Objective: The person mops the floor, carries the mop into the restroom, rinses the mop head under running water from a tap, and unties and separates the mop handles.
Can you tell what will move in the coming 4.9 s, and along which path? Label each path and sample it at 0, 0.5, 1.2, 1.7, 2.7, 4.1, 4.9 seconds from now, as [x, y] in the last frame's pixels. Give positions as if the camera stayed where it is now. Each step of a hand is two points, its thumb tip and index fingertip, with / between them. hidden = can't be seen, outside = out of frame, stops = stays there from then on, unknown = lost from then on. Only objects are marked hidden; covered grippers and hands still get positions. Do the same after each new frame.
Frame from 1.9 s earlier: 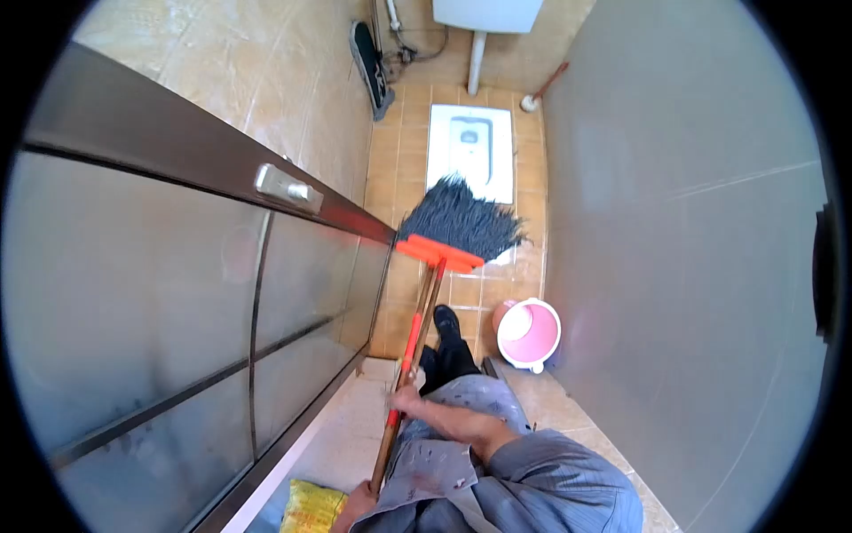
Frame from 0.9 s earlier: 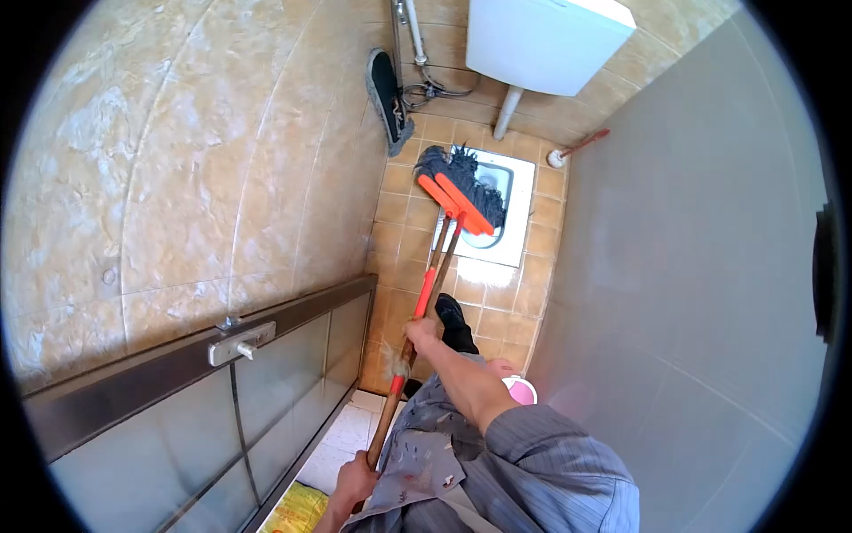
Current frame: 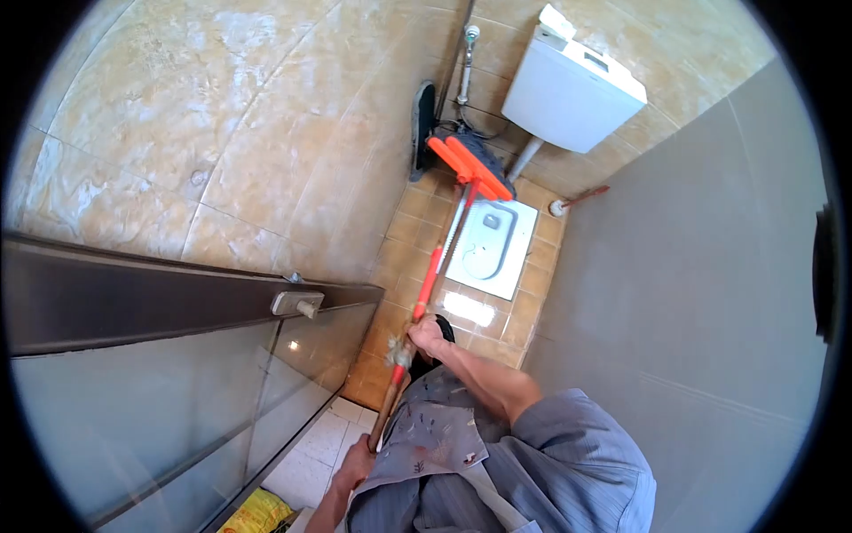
mop with red-banded wooden handle: [441, 248] [409, 258] [416, 203] [416, 181] [415, 188] [395, 256] [419, 213]
mop with plain wooden handle: [453, 236] [419, 265] [427, 200] [427, 179] [424, 185] [408, 263] [441, 229]
left hand: [384, 452]/[371, 445] [377, 362]/[379, 370] [359, 303]/[367, 288] [362, 302]/[365, 285] [362, 310]/[368, 296] [401, 298]/[420, 314] [293, 337]/[290, 329]
right hand: [410, 327]/[423, 320] [489, 367]/[495, 361] [470, 101]/[479, 103] [449, 54]/[462, 53] [482, 154]/[485, 153] [372, 351]/[382, 326] [458, 183]/[464, 192]

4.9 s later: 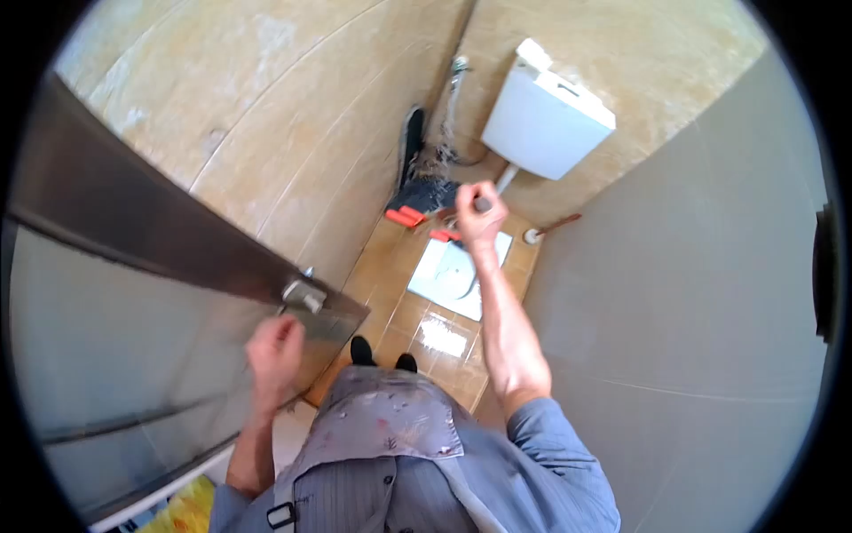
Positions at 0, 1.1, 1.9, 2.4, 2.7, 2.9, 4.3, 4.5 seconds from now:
mop with red-banded wooden handle: [429, 213] [439, 231] [441, 234] [449, 226] [450, 224] stops
left hand: [296, 327]/[293, 319] [261, 290]/[255, 288] [339, 399]/[337, 400] [335, 404]/[335, 404] [337, 391]/[338, 390] [338, 399]/[338, 400] [346, 390]/[347, 392] [364, 358]/[364, 363]
right hand: [466, 188]/[471, 197] [506, 174]/[505, 178] [504, 171]/[505, 174] [511, 163]/[512, 171] [513, 162]/[514, 170] [514, 162]/[516, 170] [538, 168]/[537, 175] [527, 179]/[527, 184]

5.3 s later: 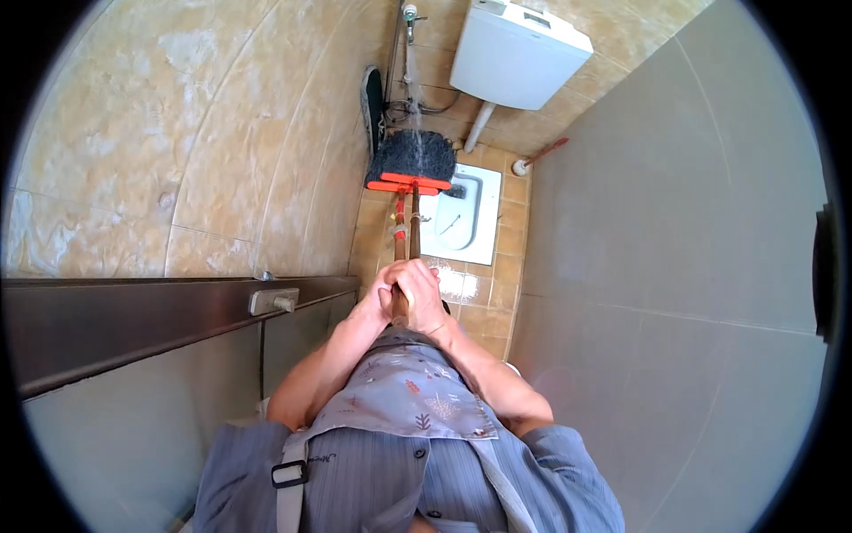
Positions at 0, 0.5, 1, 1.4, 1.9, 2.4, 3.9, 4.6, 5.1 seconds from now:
mop with red-banded wooden handle: [401, 205] [417, 211] [417, 230] [407, 247] [409, 250] [417, 238] [470, 246] [446, 273] [439, 216]
mop with plain wooden handle: [415, 211] [431, 211] [429, 229] [424, 244] [423, 247] [431, 240] [476, 236] [442, 265] [432, 205]
left hand: [409, 266]/[424, 272] [420, 278]/[429, 281] [404, 342]/[402, 345] [391, 362]/[389, 362] [393, 364]/[390, 366] [397, 360]/[385, 358] [431, 341]/[437, 329] [351, 436]/[347, 419] [350, 419]/[344, 406]
right hand: [389, 289]/[396, 283] [442, 261]/[437, 269] [386, 301]/[380, 312] [374, 328]/[374, 343] [396, 311]/[399, 323] [374, 310]/[379, 313] [423, 281]/[418, 284] [389, 330]/[393, 331] [385, 296]/[392, 297]

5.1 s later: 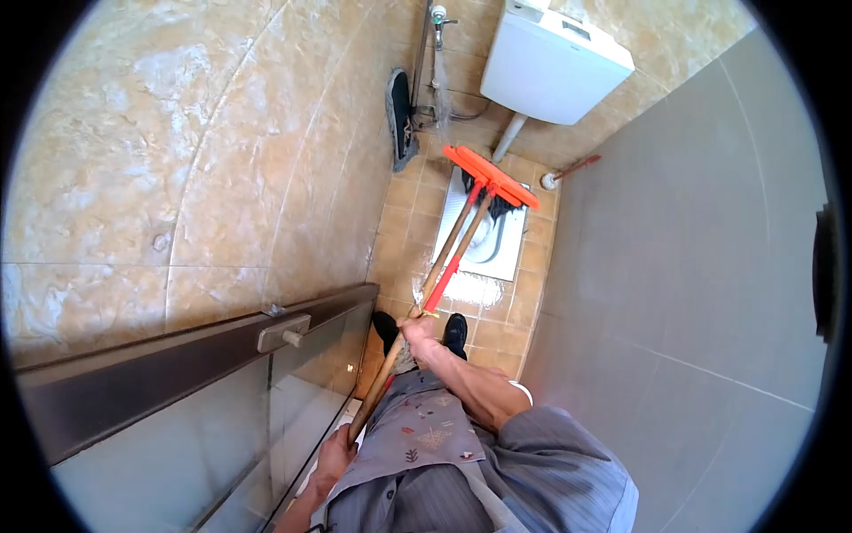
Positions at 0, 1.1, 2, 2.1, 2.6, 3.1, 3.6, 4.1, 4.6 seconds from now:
mop with red-banded wooden handle: [462, 243] [448, 263] [480, 288] [485, 290] [489, 284] [485, 289] [481, 280] stops
mop with plain wooden handle: [455, 229] [435, 260] [466, 285] [470, 287] [476, 282] [470, 289] [467, 278] stops
left hand: [355, 444]/[350, 431] [415, 349]/[434, 355] [476, 341]/[482, 352] [480, 343]/[486, 354] [485, 347]/[491, 356] [477, 353]/[488, 359] [473, 338]/[489, 348] stops
right hand: [400, 320]/[408, 321] [448, 330]/[451, 325] [455, 409]/[454, 405] [459, 412]/[458, 407] [465, 412]/[465, 407] [469, 410]/[473, 387] [462, 405]/[464, 400] stops

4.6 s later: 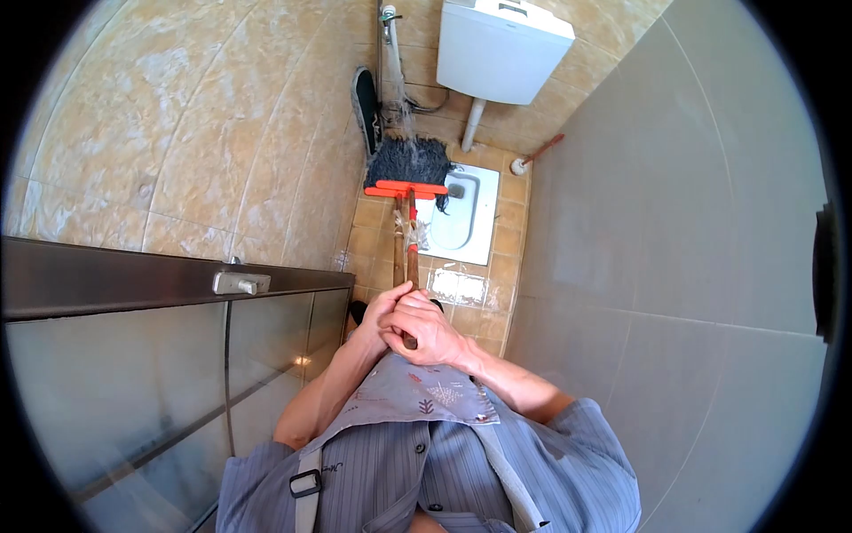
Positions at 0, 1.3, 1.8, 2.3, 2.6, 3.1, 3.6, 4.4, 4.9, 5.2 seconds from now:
mop with red-banded wooden handle: [413, 217] [408, 211] [396, 217] [396, 221] [403, 224] [427, 227] [435, 205] [407, 228] stops
mop with plain wooden handle: [398, 217] [392, 212] [381, 215] [380, 219] [389, 220] [371, 228] stops
left hand: [412, 282]/[422, 294] [414, 276]/[426, 288] [428, 272]/[437, 285] [420, 276]/[433, 283] [426, 298]/[435, 300] [374, 335]/[374, 342] stops
right hand: [392, 333]/[392, 328] [392, 325]/[391, 318] [408, 315]/[406, 309] [415, 321]/[399, 303] [426, 306]/[425, 310] [493, 322]/[490, 325] [492, 274]/[496, 277] [441, 300]/[444, 305] stops

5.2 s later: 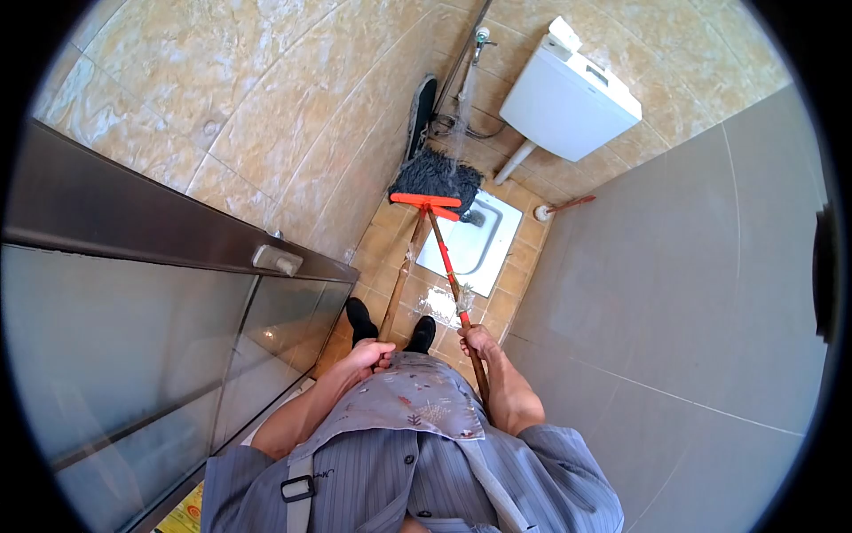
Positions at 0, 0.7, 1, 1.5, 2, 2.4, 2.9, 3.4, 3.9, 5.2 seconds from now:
mop with red-banded wooden handle: [443, 251] [446, 250] [458, 254] [461, 259] [464, 264] [474, 262] [481, 264] stops
left hand: [395, 343]/[388, 351] [399, 343]/[392, 351] [399, 344]/[392, 349] [399, 343]/[392, 350] [398, 341]/[390, 348] [393, 341]/[385, 348] [390, 339]/[384, 343] [391, 338]/[383, 344] [398, 339]/[392, 348] [402, 326]/[405, 332]
right hand: [458, 329]/[460, 332] [463, 331]/[466, 333] [479, 337]/[482, 340] [479, 345]/[482, 347] [484, 353]/[480, 357] [486, 352]/[478, 356] [484, 336]/[476, 341] [468, 325]/[469, 330] [471, 331]/[471, 336] [470, 337]/[477, 341]

